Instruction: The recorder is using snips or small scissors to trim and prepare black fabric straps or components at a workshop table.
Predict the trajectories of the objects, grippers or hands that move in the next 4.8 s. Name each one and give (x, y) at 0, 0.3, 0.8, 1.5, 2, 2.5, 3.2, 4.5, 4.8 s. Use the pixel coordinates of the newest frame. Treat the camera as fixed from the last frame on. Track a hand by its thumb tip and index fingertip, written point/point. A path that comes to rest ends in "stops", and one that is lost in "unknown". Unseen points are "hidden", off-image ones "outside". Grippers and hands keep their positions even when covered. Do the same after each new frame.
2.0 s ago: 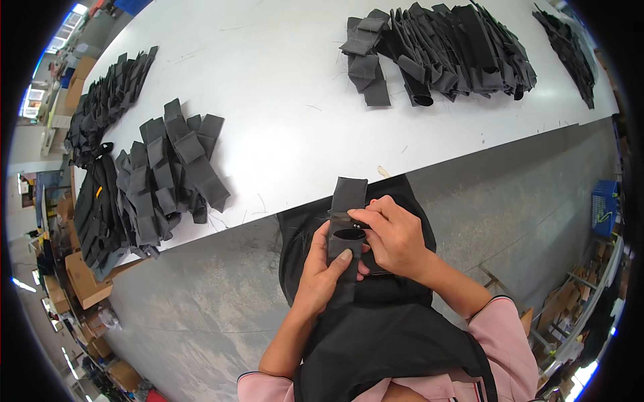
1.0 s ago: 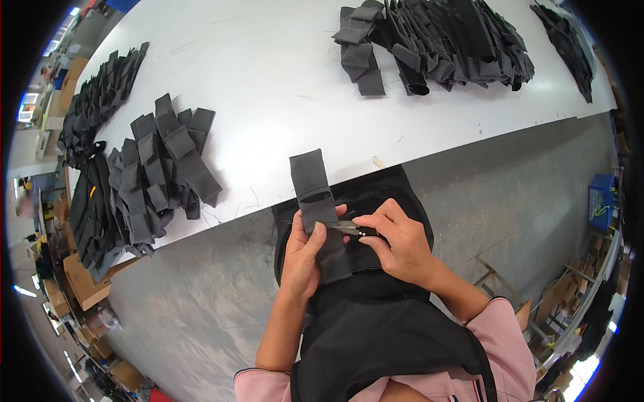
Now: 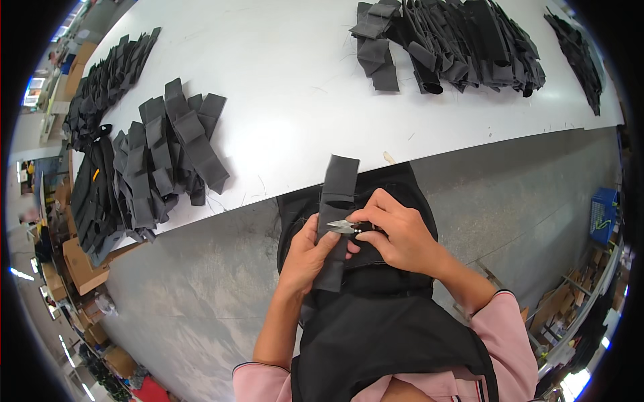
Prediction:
black thread snips with orange loop: (356, 227) (353, 233) (361, 233) (368, 247) (367, 244) (371, 237) (358, 247) (348, 270) (370, 225)
dark gray looped fabric strap: (334, 221) (341, 226) (344, 226) (301, 187) (302, 187) (304, 193) (300, 183) (309, 189) (305, 190)
left hand: (339, 228)/(342, 219) (345, 239)/(348, 227) (347, 239)/(349, 229) (298, 181)/(309, 179) (297, 180)/(308, 179) (284, 184)/(312, 179) (289, 181)/(304, 175) (298, 172)/(310, 169) (294, 175)/(306, 175)
right hand: (366, 234)/(354, 219) (362, 238)/(350, 224) (368, 235)/(361, 223) (375, 250)/(368, 236) (377, 250)/(366, 237) (366, 246)/(362, 228) (366, 250)/(358, 236) (360, 258)/(343, 251) (370, 232)/(369, 215)

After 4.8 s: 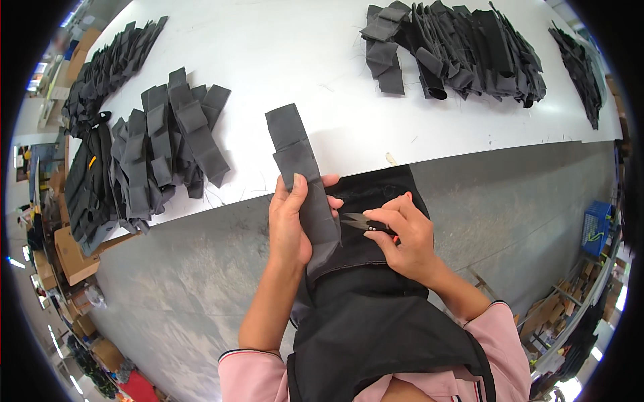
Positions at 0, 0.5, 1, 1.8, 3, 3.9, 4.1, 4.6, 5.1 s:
black thread snips with orange loop: (371, 225) (358, 232) (371, 237) (376, 219) (350, 242) (369, 245) (362, 256) (357, 213) (367, 230)
dark gray looped fabric strap: (308, 187) (313, 188) (314, 190) (307, 185) (308, 192) (301, 196) (303, 198) (321, 204) (338, 218)
left hand: (298, 171)/(310, 171) (309, 177)/(318, 177) (313, 182)/(319, 178) (308, 184)/(311, 175) (301, 189)/(320, 188) (284, 186)/(315, 188) (275, 186)/(314, 184) (305, 199)/(332, 198) (340, 230)/(326, 203)
right hand: (371, 232)/(371, 214) (364, 239)/(359, 222) (359, 244)/(368, 229) (356, 223)/(364, 223) (355, 247)/(351, 235) (369, 252)/(371, 236) (360, 264)/(361, 249) (355, 221)/(355, 202) (354, 228)/(358, 218)

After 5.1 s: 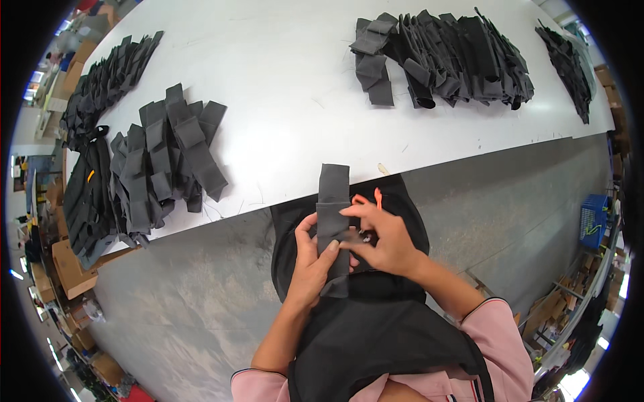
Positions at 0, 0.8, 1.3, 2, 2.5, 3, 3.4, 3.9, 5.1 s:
black thread snips with orange loop: (362, 237) (362, 187) (371, 229) (371, 227) (371, 231) (370, 221) (357, 238) (353, 208) (354, 218)
dark gray looped fabric strap: (333, 227) (327, 239) (331, 239) (330, 240) (329, 240) (329, 235) (329, 206) (323, 198) (331, 202)
left hand: (336, 238)/(321, 214) (342, 243)/(327, 231) (337, 237)/(333, 222) (334, 238)/(334, 224) (332, 239)/(332, 230) (329, 230)/(330, 220) (316, 168)/(318, 163) (328, 227)/(327, 215) (334, 220)/(332, 217)
right hand: (349, 236)/(353, 226) (355, 194)/(349, 187) (368, 236)/(371, 221) (369, 235)/(371, 220) (366, 240)/(370, 225) (367, 230)/(370, 214) (346, 237)/(345, 224) (339, 217)/(342, 222) (361, 225)/(357, 209)

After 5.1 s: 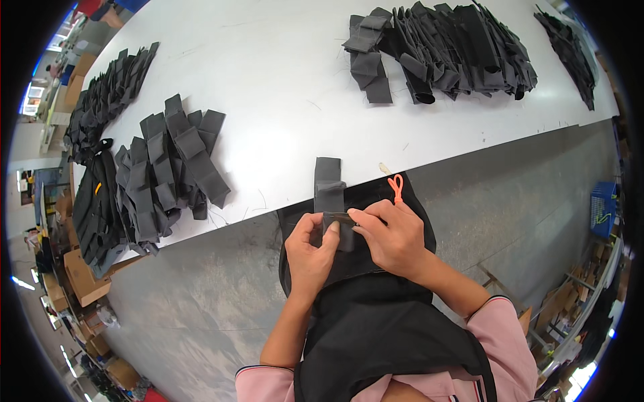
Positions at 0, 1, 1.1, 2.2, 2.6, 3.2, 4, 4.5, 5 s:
black thread snips with orange loop: (354, 222) (375, 229) (373, 234) (375, 192) (370, 243) (369, 248) (356, 256) (368, 253) (361, 261)
dark gray looped fabric strap: (332, 206) (328, 208) (330, 206) (331, 218) (327, 234) (329, 238) (334, 241) (339, 246) (341, 247)
left hand: (335, 224)/(333, 220) (318, 207)/(315, 215) (317, 208)/(314, 215) (329, 208)/(339, 211) (320, 214)/(330, 221) (327, 223)/(334, 223) (331, 224)/(340, 229) (338, 229)/(345, 232) (339, 230)/(347, 232)
right hand: (362, 228)/(356, 213) (363, 228)/(361, 208) (363, 230)/(360, 209) (361, 198)/(360, 194) (365, 249)/(365, 232) (369, 254)/(369, 240) (369, 260)/(362, 250) (370, 264)/(367, 259) (365, 269)/(364, 256)

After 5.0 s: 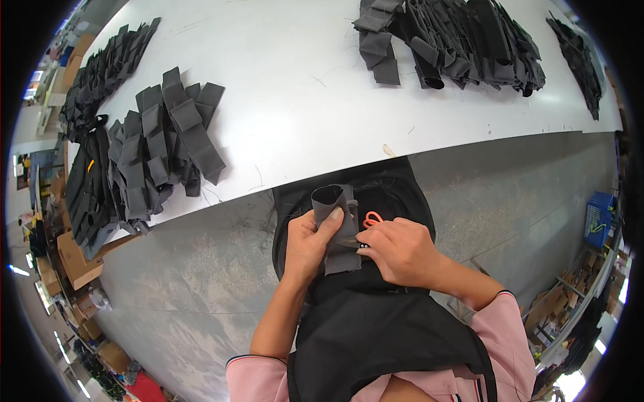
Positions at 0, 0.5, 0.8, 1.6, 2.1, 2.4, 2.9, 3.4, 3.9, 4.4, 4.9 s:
black thread snips with orange loop: (360, 244) (366, 239) (382, 185) (416, 66) (382, 150) (367, 140) (379, 140) (370, 143) (350, 157) (343, 170) (322, 180)
dark gray looped fabric strap: (338, 229) (338, 218) (261, 180) (168, 125) stops
dark gray looped fabric strap: (376, 15) (376, 15) (376, 15) (342, 20) (321, 112) (330, 131) (347, 137) (343, 147) (335, 168) (328, 179) (299, 201)
left hand: (338, 210)/(346, 213) (339, 202)/(348, 207) (265, 198)/(267, 181) (266, 112)/(259, 92) (355, 143)/(336, 124) (357, 171)/(320, 125) (360, 174)/(327, 131) (330, 164)/(332, 156) (314, 150)/(324, 156) (309, 154)/(325, 166) (270, 175)/(292, 188)
right hand: (363, 252)/(364, 239) (365, 245)/(369, 230) (374, 197)/(379, 178) (382, 63)/(369, 51) (358, 156)/(361, 145) (345, 156)/(345, 143) (352, 160)/(358, 143) (367, 163)/(355, 145) (346, 168)/(338, 148) (335, 176)/(333, 172) (311, 194)/(311, 162)

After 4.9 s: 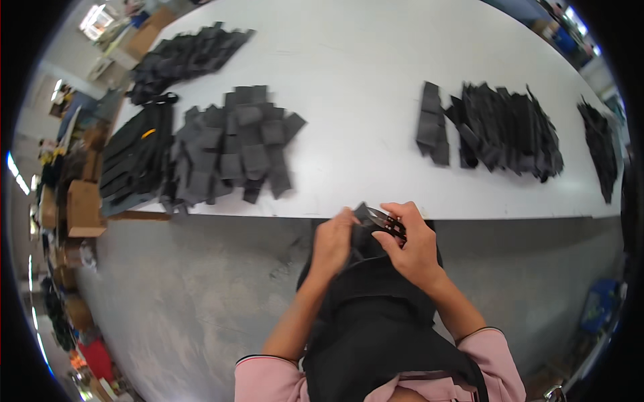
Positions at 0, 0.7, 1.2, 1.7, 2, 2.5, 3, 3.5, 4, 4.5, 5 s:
black thread snips with orange loop: (388, 224) (388, 242) (389, 245) (400, 261) (394, 261) (390, 269) (390, 271) (408, 267) (401, 253) (395, 247) (394, 238)
dark gray looped fabric strap: (360, 236) (370, 247) (367, 259) (368, 274) (366, 276) (366, 281) (366, 283) (392, 236) (370, 224) (370, 224) (366, 211)
left hand: (345, 209)/(354, 226) (359, 213)/(368, 239) (366, 219)/(370, 247) (381, 232)/(377, 259) (378, 232)/(378, 258) (381, 237)/(379, 265) (382, 240)/(379, 266) (380, 263)/(388, 235) (379, 250)/(371, 226) (379, 250)/(370, 225) (372, 226)/(383, 225)
right hand: (376, 232)/(385, 208) (395, 249)/(390, 233) (404, 256)/(397, 251) (402, 270)/(391, 256) (405, 263)/(396, 252) (397, 273)/(392, 265) (402, 277)/(391, 265) (411, 256)/(407, 248) (406, 264)/(405, 245) (410, 261)/(402, 246) (386, 245)/(392, 229)

